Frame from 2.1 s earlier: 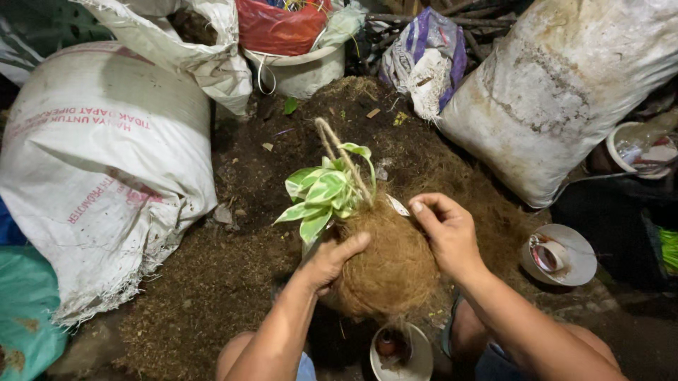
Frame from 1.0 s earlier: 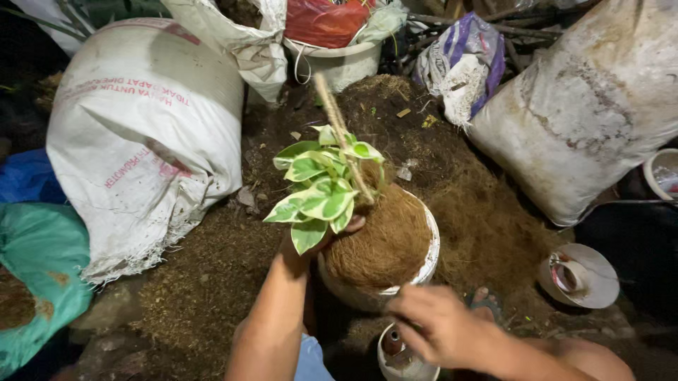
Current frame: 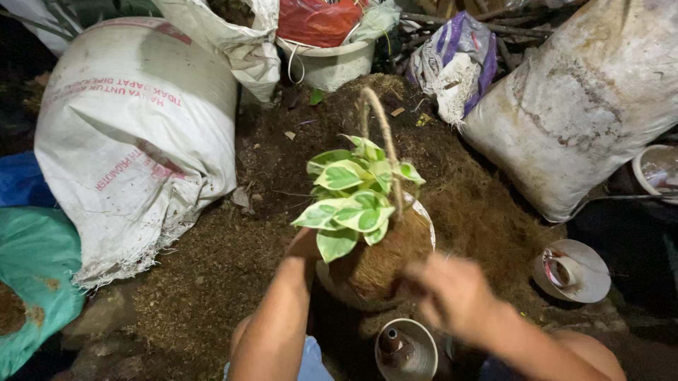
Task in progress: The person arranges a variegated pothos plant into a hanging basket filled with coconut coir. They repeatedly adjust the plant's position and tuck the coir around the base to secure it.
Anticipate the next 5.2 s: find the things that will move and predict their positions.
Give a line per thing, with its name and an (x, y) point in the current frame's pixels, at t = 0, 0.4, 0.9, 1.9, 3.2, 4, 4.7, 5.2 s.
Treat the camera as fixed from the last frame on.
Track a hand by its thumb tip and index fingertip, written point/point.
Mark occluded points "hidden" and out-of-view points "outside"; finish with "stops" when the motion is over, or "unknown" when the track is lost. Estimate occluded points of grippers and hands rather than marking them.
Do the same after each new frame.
pothos in coir ball with rope handle: (373, 235) (385, 243) (386, 224) (375, 237) (390, 257) (367, 219) (373, 215) (391, 238)
left hand: (360, 216)/(364, 193) (362, 216)/(376, 194) (390, 216)/(391, 199) (363, 231)/(369, 203) (378, 263)/(396, 230) (365, 224)/(371, 194) (345, 208)/(366, 182) (398, 251)/(401, 226)
right hand: (423, 292)/(413, 270) (405, 222)/(403, 221) (424, 289)/(414, 276) (461, 294)/(440, 276) (437, 222)/(432, 216) (424, 312)/(411, 295) (378, 304)/(376, 296) (444, 221)/(437, 209)

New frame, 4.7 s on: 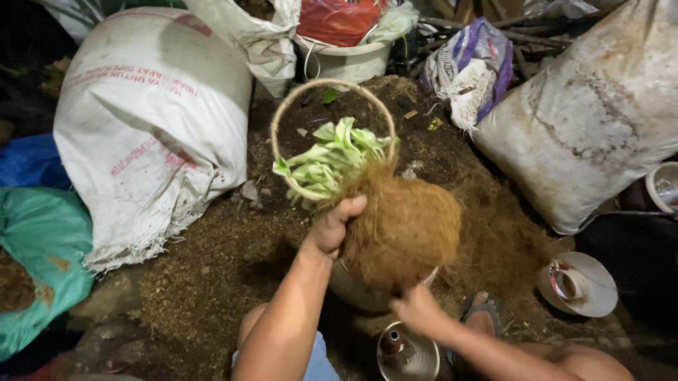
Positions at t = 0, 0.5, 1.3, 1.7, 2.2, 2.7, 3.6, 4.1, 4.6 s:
pothos in coir ball with rope handle: (386, 212) (400, 236) (389, 209) (407, 259) (381, 206) (380, 203) (446, 221) (445, 253) (429, 222)
left hand: (359, 202)/(381, 179) (408, 249)/(411, 226) (401, 220)/(386, 201) (394, 266)/(405, 224) (344, 201)/(369, 179) (375, 214)/(378, 196) (385, 189)/(404, 176) (379, 190)/(408, 182) (368, 189)/(398, 178)
right hand: (382, 302)/(379, 294) (456, 223)/(449, 211) (425, 309)/(417, 289) (439, 205)/(434, 195) (408, 278)/(409, 276) (425, 309)/(429, 301) (505, 211)/(460, 199) (497, 202)/(455, 190) (519, 207)/(457, 192)

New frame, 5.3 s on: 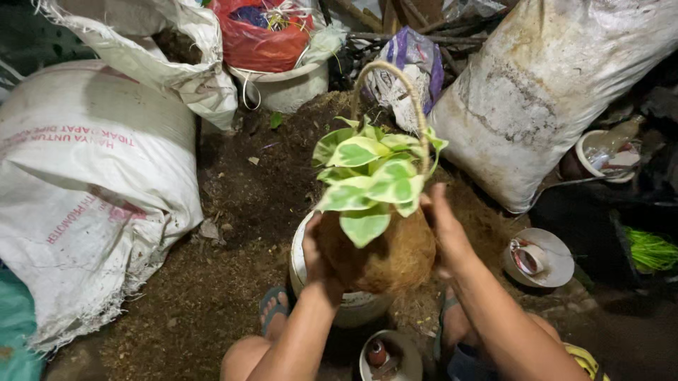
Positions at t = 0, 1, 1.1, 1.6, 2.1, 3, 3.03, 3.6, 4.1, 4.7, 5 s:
pothos in coir ball with rope handle: (377, 226) (393, 234) (394, 230) (395, 241) (402, 234) (368, 221) (367, 221) (370, 230) (393, 211) (389, 212) (390, 217)
left hand: (316, 211)/(346, 196) (322, 218)/(367, 212) (326, 218)/(363, 209) (340, 228)/(353, 210) (332, 232)/(350, 193) (316, 210)/(345, 195) (313, 211)/(345, 197) (308, 211)/(332, 209) (352, 248)/(329, 195) (308, 220)/(348, 201) (313, 224)/(353, 208)
right hand: (439, 188)/(399, 191) (439, 214)/(418, 196) (441, 208)/(418, 190) (441, 211)/(411, 202) (427, 205)/(399, 196) (435, 222)/(408, 184) (432, 223)/(408, 183) (424, 220)/(412, 197) (427, 215)/(391, 211) (465, 214)/(416, 198) (446, 226)/(407, 203)

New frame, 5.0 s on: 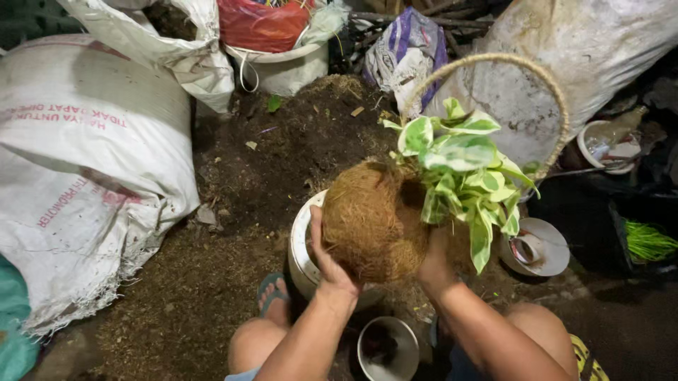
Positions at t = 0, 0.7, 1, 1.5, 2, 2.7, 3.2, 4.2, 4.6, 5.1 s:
pothos in coir ball with rope handle: (392, 207) (393, 224) (393, 210) (379, 210) (388, 201) (380, 217) (390, 203) (396, 219) (392, 232) (386, 240)
left hand: (314, 211)/(355, 197) (331, 190)/(378, 182) (309, 197)/(366, 187) (319, 201)/(356, 189) (324, 224)/(352, 196) (300, 208)/(358, 197) (328, 224)/(345, 192) (371, 246)/(340, 183) (375, 231)/(346, 204) (361, 224)/(346, 216)
right hand: (450, 217)/(409, 193) (438, 202)/(416, 169) (415, 220)/(414, 180) (411, 229)/(422, 182) (413, 217)/(418, 189) (394, 243)/(394, 214) (411, 229)/(408, 208) (394, 238)/(391, 199) (412, 234)/(400, 193) (417, 206)/(394, 196)

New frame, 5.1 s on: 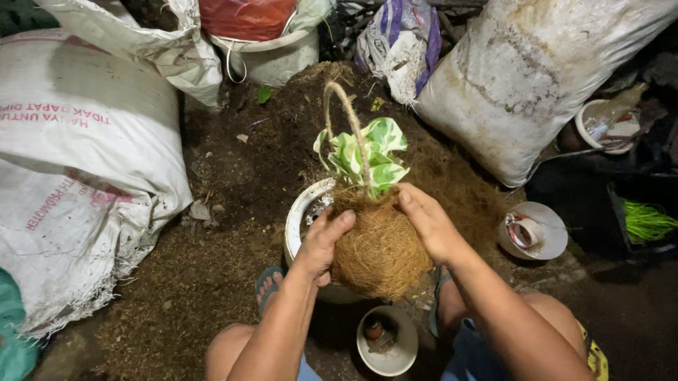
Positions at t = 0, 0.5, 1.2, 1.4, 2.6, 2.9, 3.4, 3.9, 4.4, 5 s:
pothos in coir ball with rope handle: (377, 229) (370, 224) (375, 219) (365, 208) (385, 229) (385, 231) (391, 214) (386, 212) (386, 209) (385, 232)
left hand: (351, 214)/(338, 205) (331, 216)/(356, 215) (325, 208)/(372, 202) (312, 203)/(351, 189) (343, 222)/(354, 210) (354, 211)/(366, 208) (340, 219)/(323, 181) (315, 241)/(320, 180) (333, 245)/(302, 175) (383, 267)/(358, 202)
right hand: (406, 193)/(384, 183) (418, 196)/(380, 193) (469, 177)/(413, 175) (480, 178)/(424, 167) (445, 213)/(406, 173) (424, 218)/(394, 198) (414, 200)/(389, 195) (431, 212)/(397, 197) (413, 215)/(403, 201) (383, 238)/(379, 206)

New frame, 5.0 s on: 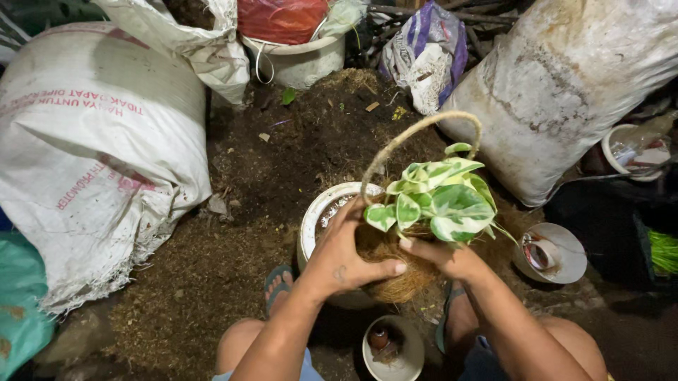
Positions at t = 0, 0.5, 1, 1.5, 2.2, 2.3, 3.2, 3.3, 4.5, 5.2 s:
pothos in coir ball with rope handle: (407, 237) (398, 241) (385, 227) (394, 249) (375, 231) (358, 222) (380, 234) (381, 234) (379, 237) (303, 218)
left hand: (405, 272)/(381, 206) (398, 259)/(387, 208) (352, 209)/(374, 208) (365, 252)/(379, 227) (340, 210)/(371, 204) (324, 193)/(363, 189) (338, 212)/(381, 207) (334, 217)/(375, 210) (357, 223)/(375, 220) (250, 205)/(296, 191)
right hand: (404, 244)/(402, 211) (400, 242)/(389, 223) (449, 217)/(428, 190) (453, 234)/(414, 222) (497, 182)/(447, 170) (503, 192)/(463, 170) (464, 215)/(416, 202) (467, 213)/(433, 192) (465, 213)/(425, 187) (502, 213)/(490, 214)

